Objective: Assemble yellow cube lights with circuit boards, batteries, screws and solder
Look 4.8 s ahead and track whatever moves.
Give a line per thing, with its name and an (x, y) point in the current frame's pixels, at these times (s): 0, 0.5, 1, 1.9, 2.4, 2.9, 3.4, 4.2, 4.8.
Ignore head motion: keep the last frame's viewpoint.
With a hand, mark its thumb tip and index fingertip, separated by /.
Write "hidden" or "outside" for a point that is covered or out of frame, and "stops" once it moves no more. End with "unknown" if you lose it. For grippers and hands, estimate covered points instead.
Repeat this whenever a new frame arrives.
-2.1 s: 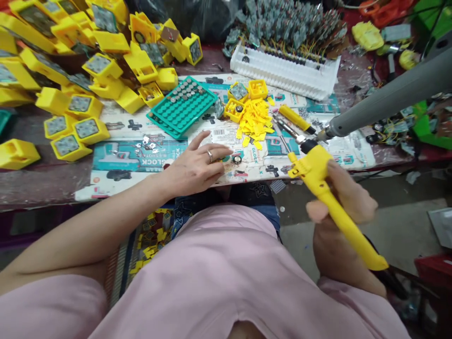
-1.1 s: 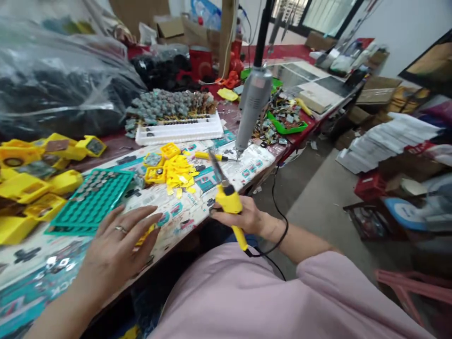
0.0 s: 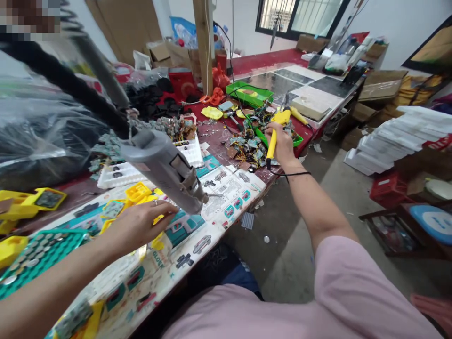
yellow soldering iron: (278, 125) (255, 122) (277, 136) (280, 213) (265, 247) (158, 274) (162, 264) (110, 246) (143, 276)
small grey circuit board: hidden hidden hidden (243, 226) (227, 257) (135, 315) (126, 302) hidden hidden
small round black buzzer: hidden hidden hidden (247, 213) (236, 240) (149, 290) (144, 279) stops
left hand: (173, 213)/(178, 213) (180, 207)/(183, 207) (203, 219)/(209, 219) (244, 230)/(244, 235) (222, 265)/(224, 261) (128, 327)/(132, 322) (134, 305)/(139, 306) (131, 308)/(136, 311) (130, 306)/(138, 308)
right hand: (267, 135)/(264, 126) (253, 131)/(249, 127) (259, 147)/(259, 140) (252, 217)/(249, 214) (238, 254)/(244, 274) (155, 298)/(131, 309) (157, 293)/(147, 296) (112, 275)/(96, 270) unknown

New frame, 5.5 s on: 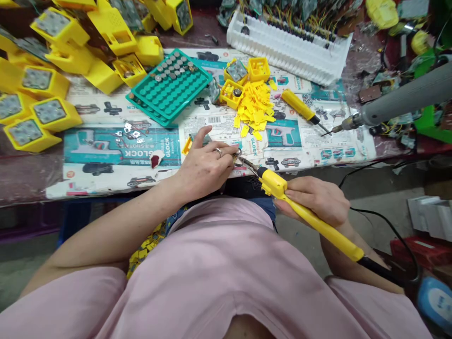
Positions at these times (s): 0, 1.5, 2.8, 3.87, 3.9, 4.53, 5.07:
yellow soldering iron: (290, 200) (286, 198) (349, 211) (287, 155) (284, 150) (248, 153) (254, 148)
small grey circuit board: hidden hidden (240, 120) (308, 134) stops
left hand: (232, 161)/(228, 169) (229, 162)/(225, 171) (272, 105)/(263, 112) (217, 152)/(217, 159) (218, 152)/(218, 158) (219, 152)/(222, 154) (223, 151)/(223, 155)
right hand: (277, 200)/(285, 199) (274, 198)/(283, 198) (340, 204)/(352, 192) (269, 180)/(281, 143) (266, 177)/(280, 141) (231, 158)/(228, 148) (234, 156)/(234, 143)

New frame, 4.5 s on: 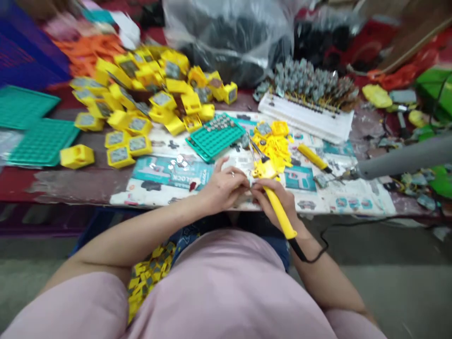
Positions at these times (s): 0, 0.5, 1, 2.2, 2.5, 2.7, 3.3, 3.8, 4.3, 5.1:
yellow soldering iron: (270, 188) (277, 185) (342, 225) (304, 238) (298, 238) (300, 238) (298, 237) (299, 236) (307, 236) (310, 234)
left hand: (245, 184)/(247, 186) (249, 183)/(247, 187) (250, 185)/(246, 190) (254, 189)/(250, 193) stops
right hand: (254, 190)/(255, 182) (258, 189)/(261, 179) (336, 240)/(346, 197) (292, 237)/(299, 239) (288, 242)/(293, 242) (291, 242)/(295, 242) (290, 240)/(294, 240) (293, 238)/(297, 239) (299, 237)/(308, 239) (298, 235)/(306, 227)

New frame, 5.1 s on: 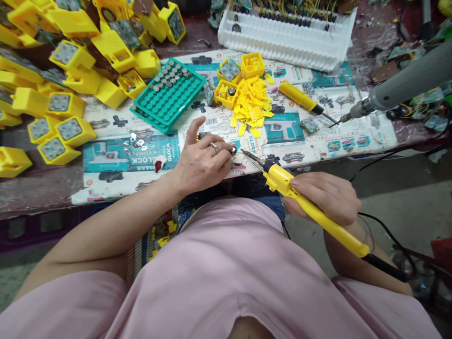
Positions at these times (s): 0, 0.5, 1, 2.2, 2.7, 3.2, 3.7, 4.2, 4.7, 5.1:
yellow soldering iron: (293, 193) (288, 187) (288, 185) (268, 202) (279, 192) (267, 195) (296, 178) (244, 138) (243, 137) (259, 137)
left hand: (228, 157)/(228, 163) (223, 153)/(224, 157) (217, 152)/(224, 157) (223, 153)/(223, 158) (222, 153)/(223, 158) (223, 152)/(223, 158) (223, 153)/(225, 159) (224, 156)/(223, 159) (220, 155)/(225, 159) (168, 144)/(176, 142)
right hand: (282, 196)/(287, 187) (280, 189)/(290, 169) (280, 188)/(290, 169) (263, 205)/(265, 204) (274, 195)/(274, 191) (259, 196)/(253, 189) (275, 199)/(298, 149) (232, 157)/(226, 145) (234, 157)/(223, 146) (243, 165)/(242, 143)

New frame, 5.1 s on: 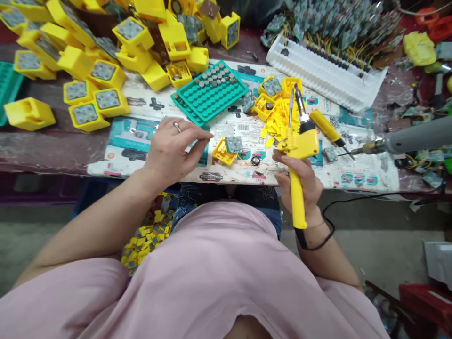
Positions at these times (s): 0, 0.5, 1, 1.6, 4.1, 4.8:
yellow soldering iron: (297, 155) (292, 156) (267, 122) (285, 124) (374, 138) (374, 138)
small grey circuit board: (234, 144) (235, 145) (230, 140) (228, 137) (218, 142) (205, 137)
small round black buzzer: (255, 161) (255, 161) (255, 161) (255, 161) (255, 161) (231, 148)
left hand: (206, 139)/(212, 139) (236, 147)/(232, 140) (232, 144)/(234, 141) (224, 143)/(227, 136) (220, 150)/(225, 131) (206, 137)/(208, 121)
right hand: (270, 176)/(282, 157) (266, 171)/(266, 164) (237, 150)/(242, 133) (253, 150)/(257, 136) (273, 171)/(269, 166) (233, 151)/(231, 150)

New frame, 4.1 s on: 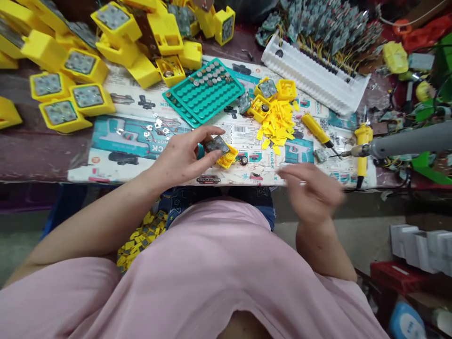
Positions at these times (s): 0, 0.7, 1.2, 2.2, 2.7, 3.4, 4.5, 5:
small grey circuit board: (217, 145) (205, 141) (208, 146) (210, 147) (243, 142) (235, 174) (230, 158) (227, 161)
small round black buzzer: (244, 160) (229, 152) (233, 152) (228, 153) (234, 154) (227, 166) hidden hidden
left hand: (220, 154)/(223, 133) (205, 141)/(206, 124) (208, 150)/(211, 134) (207, 154)/(211, 129) (239, 170)/(234, 135) (214, 173)/(229, 161) (211, 178)/(224, 171) (211, 176)/(220, 170)
right hand: (272, 175)/(268, 170) (232, 155)/(231, 154) (234, 154)/(234, 157) (227, 156)/(220, 142) (242, 148)/(245, 131) (247, 183)/(238, 186) (234, 159)/(232, 152) (237, 163)/(230, 160)

